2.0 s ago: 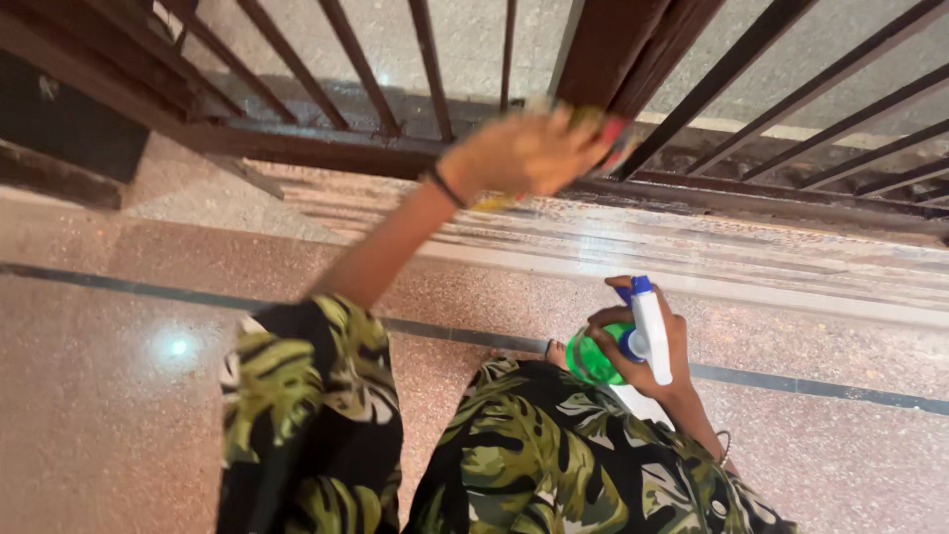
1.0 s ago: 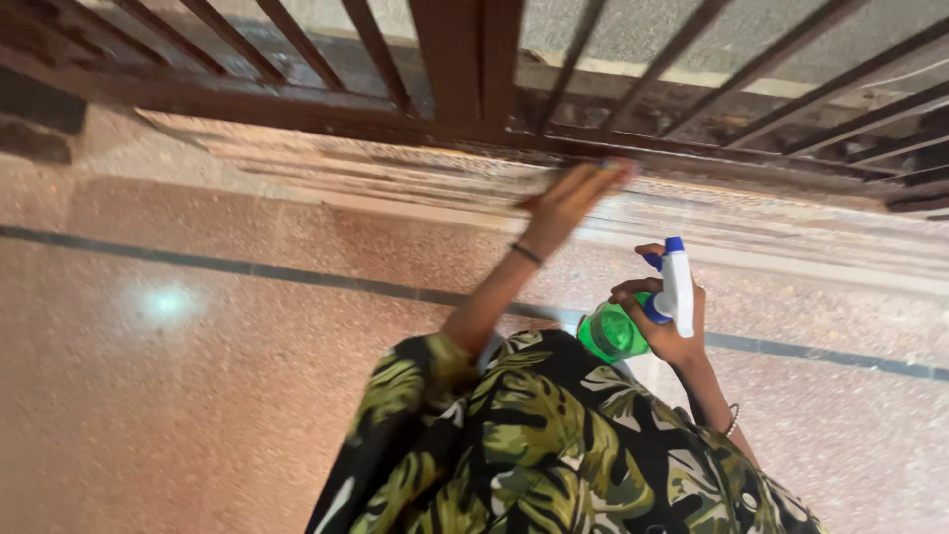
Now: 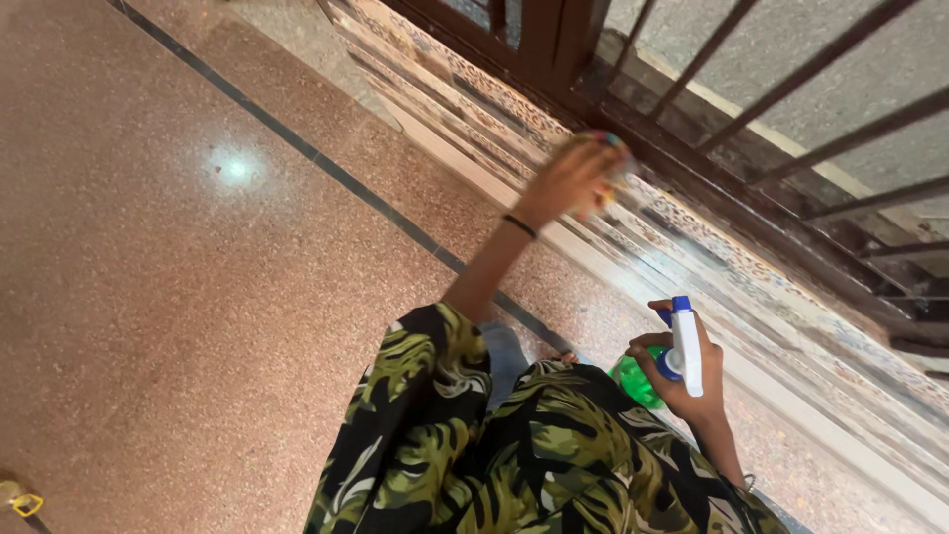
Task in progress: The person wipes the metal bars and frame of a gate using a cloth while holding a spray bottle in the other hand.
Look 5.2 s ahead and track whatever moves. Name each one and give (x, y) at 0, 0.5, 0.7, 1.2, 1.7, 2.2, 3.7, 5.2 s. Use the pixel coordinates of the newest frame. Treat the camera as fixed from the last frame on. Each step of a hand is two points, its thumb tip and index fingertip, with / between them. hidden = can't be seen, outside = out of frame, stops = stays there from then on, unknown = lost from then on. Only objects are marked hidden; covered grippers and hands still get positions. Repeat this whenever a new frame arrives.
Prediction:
multicolored cloth: (603, 166) (522, 136) (651, 145) (776, 174) (719, 116) (758, 53) outside outside
green spray bottle with white and blue nozzle: (663, 365) (667, 367) (688, 377) (717, 411) (743, 430) (740, 421) (728, 424) (716, 426)
left hand: (605, 187)/(630, 157) (518, 147)/(531, 122) (633, 138)/(639, 103) (772, 187)/(795, 163) (730, 137)/(717, 123) (763, 32)/outside outside outside
right hand: (635, 347)/(655, 305) (644, 349)/(670, 307) (667, 349)/(704, 307) (695, 381)/(731, 344) (704, 402)/(742, 353) (713, 392)/(758, 342) (699, 393)/(736, 352) (692, 395)/(737, 353)

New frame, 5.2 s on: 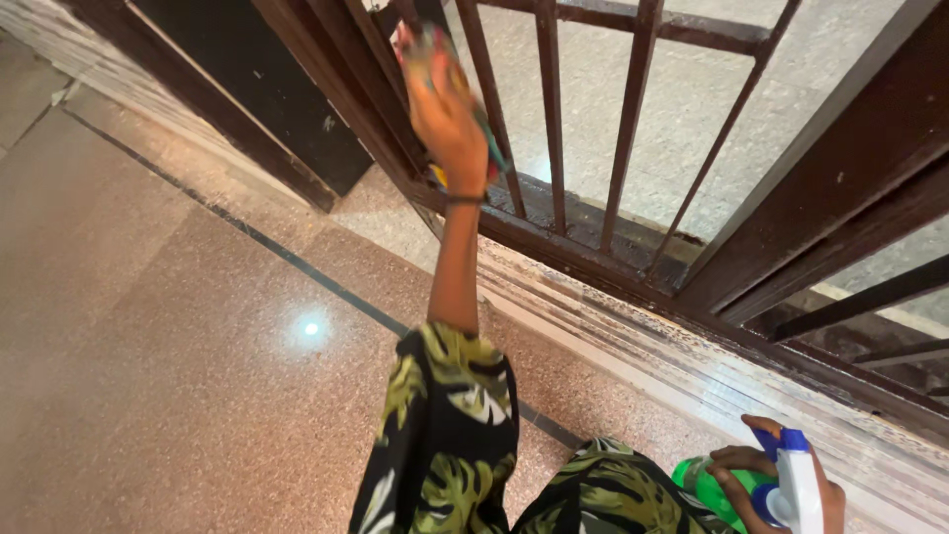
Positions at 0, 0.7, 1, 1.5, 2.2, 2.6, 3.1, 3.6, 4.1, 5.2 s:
multicolored cloth: (452, 82) (497, 164) (465, 101) (462, 128) (377, 144) (374, 71) (443, 160) (444, 156) (372, 81) (348, 71)
green spray bottle with white and blue nozzle: (749, 497) (739, 492) (754, 497) (744, 484) (714, 454) (712, 451) (667, 441) (682, 446) (687, 462) (673, 458)
left hand: (440, 71)/(430, 46) (467, 137)/(452, 106) (404, 23)/(424, 34) (444, 111)/(454, 100) (348, 134)/(346, 115) (341, 35)/(343, 25) (426, 138)/(418, 121) (431, 148)/(429, 135) (314, 27)/(307, 26) (294, 11)/(292, 28)
right hand: (718, 466)/(750, 419) (706, 466)/(731, 417) (715, 471)/(743, 424) (713, 461)/(741, 412) (683, 431)/(701, 381) (674, 431)/(703, 382) (638, 419)/(661, 366) (649, 423)/(672, 374) (655, 440)/(680, 391) (643, 438)/(666, 386)

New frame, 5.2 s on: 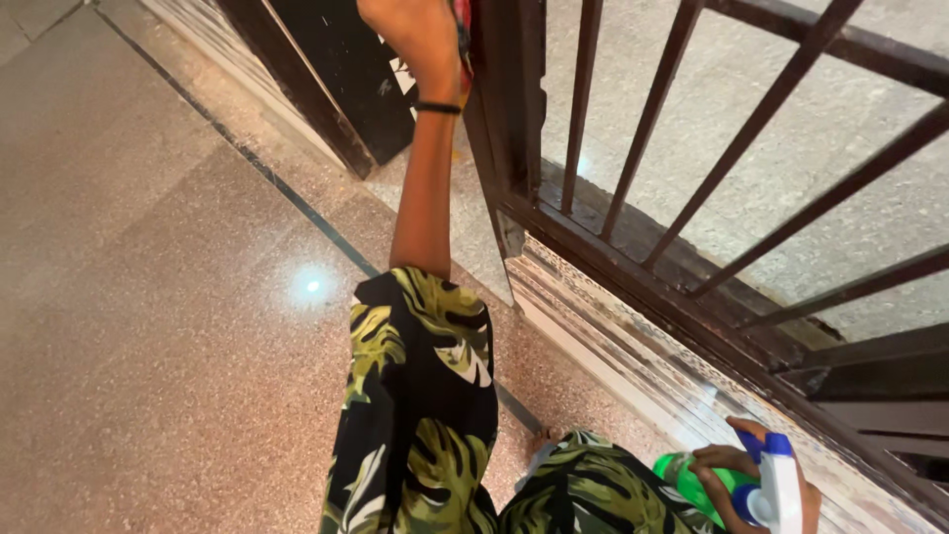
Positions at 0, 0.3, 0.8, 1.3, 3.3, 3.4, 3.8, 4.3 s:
multicolored cloth: (463, 37) (476, 145) (511, 210) (535, 236) (668, 356) (588, 290) (504, 227) (545, 258)
green spray bottle with white and blue nozzle: (731, 492) (731, 489) (749, 499) (740, 488) (690, 466) (695, 469) (710, 470) (684, 460)
left hand: outside (465, 113)/(461, 97) (514, 193)/(498, 177) (526, 210)/(531, 203) (665, 359)/(675, 350) (598, 332)/(587, 295) (566, 247)/(569, 238) (536, 263)/(548, 250)
right hand: (700, 466)/(732, 418) (704, 460)/(731, 413) (721, 469)/(755, 422) (708, 467)/(739, 414) (662, 439)/(693, 393) (666, 443)/(698, 397) (683, 442)/(721, 401) (668, 431)/(701, 398)

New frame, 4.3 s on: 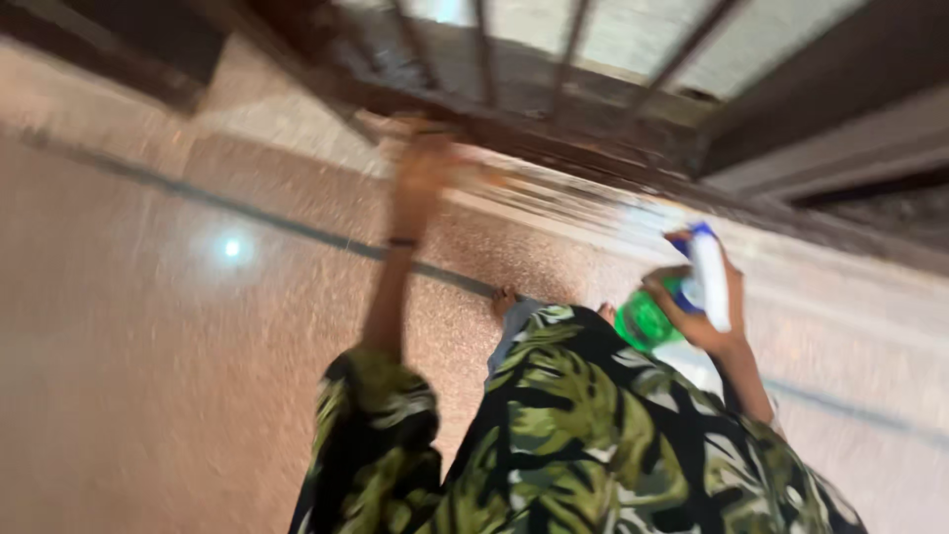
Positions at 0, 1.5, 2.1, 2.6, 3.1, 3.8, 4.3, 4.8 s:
multicolored cloth: (452, 156) (640, 239) (944, 269) (745, 231) outside (808, 175) outside outside
green spray bottle with white and blue nozzle: (670, 304) (852, 410) (928, 476) (914, 474) (933, 482) (934, 497) (921, 491) (937, 492)
left hand: (446, 165)/(452, 145) (633, 249)/(647, 246) (915, 290)/outside (753, 225)/(767, 201) outside (788, 222)/(836, 211) outside outside
right hand: (646, 283)/(667, 236) (841, 378)/(878, 352) (894, 453)/(941, 413) (895, 455)/(927, 416) (905, 466)/outside (910, 470)/outside (898, 469)/(942, 442) (918, 468)/outside

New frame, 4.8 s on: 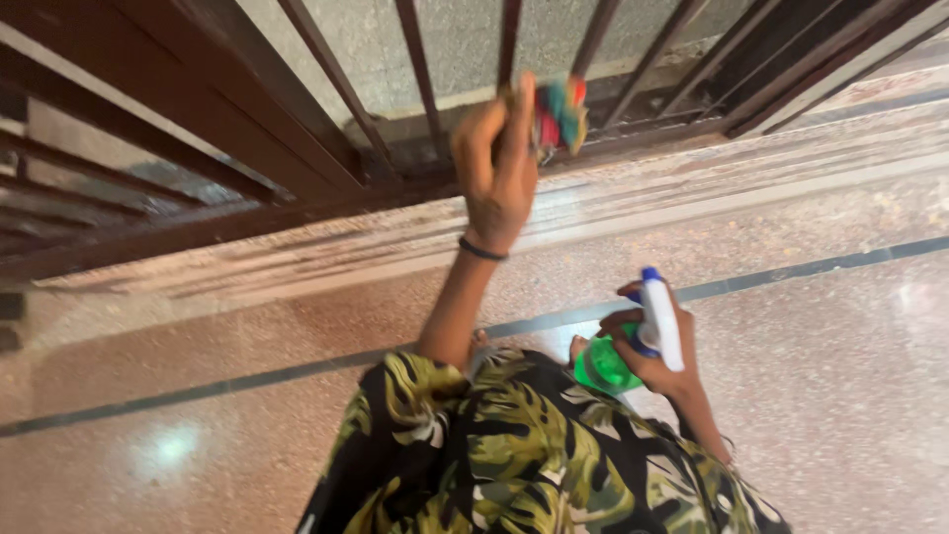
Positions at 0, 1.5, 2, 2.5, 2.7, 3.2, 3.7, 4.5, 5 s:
multicolored cloth: (556, 116) hidden (494, 134) (526, 69) (504, 114) (556, 131) (778, 110) (442, 212) (553, 193)
green spray bottle with white and blue nozzle: (630, 349) (613, 356) (613, 356) (624, 351) (627, 338) (673, 328) (722, 337) (696, 331) (695, 330)
right hand: (615, 336)/(624, 286) (597, 344)/(589, 294) (595, 344)/(593, 294) (605, 337)/(602, 288) (608, 328)/(603, 287) (658, 311)/(669, 274) (712, 314)/(739, 270) (673, 316)/(684, 272) (680, 319)/(688, 268)

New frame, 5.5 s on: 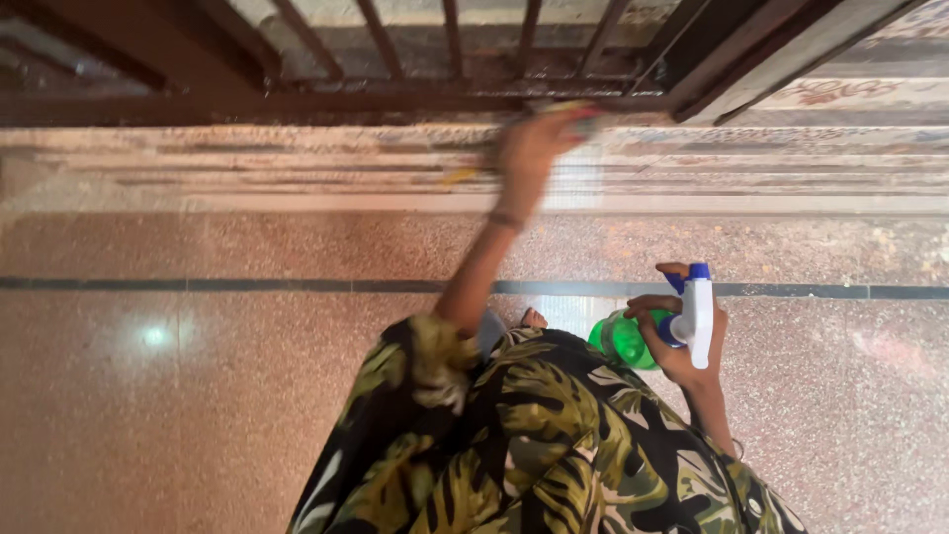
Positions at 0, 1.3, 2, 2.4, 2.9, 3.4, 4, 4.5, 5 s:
multicolored cloth: (564, 123) (353, 126) (309, 130) (370, 139) outside (355, 120) (300, 89) (233, 34) outside
green spray bottle with white and blue nozzle: (657, 334) (632, 320) (655, 326) (643, 317) (656, 308) (682, 293) (656, 293) (655, 296) (663, 302)
left hand: (573, 135)/(581, 116) (379, 148)/(368, 123) (371, 131)/(362, 114) (352, 109)/(334, 87) outside (345, 105)/(329, 92) (276, 44)/(257, 30) (241, 24)/(192, 7) outside
right hand: (643, 315)/(661, 268) (617, 297)/(617, 278) (638, 306)/(671, 254) (619, 299)/(644, 246) (637, 288)/(653, 263) (663, 275)/(683, 251) (639, 279)/(635, 283) (648, 277)/(644, 275) (647, 280)/(643, 282)

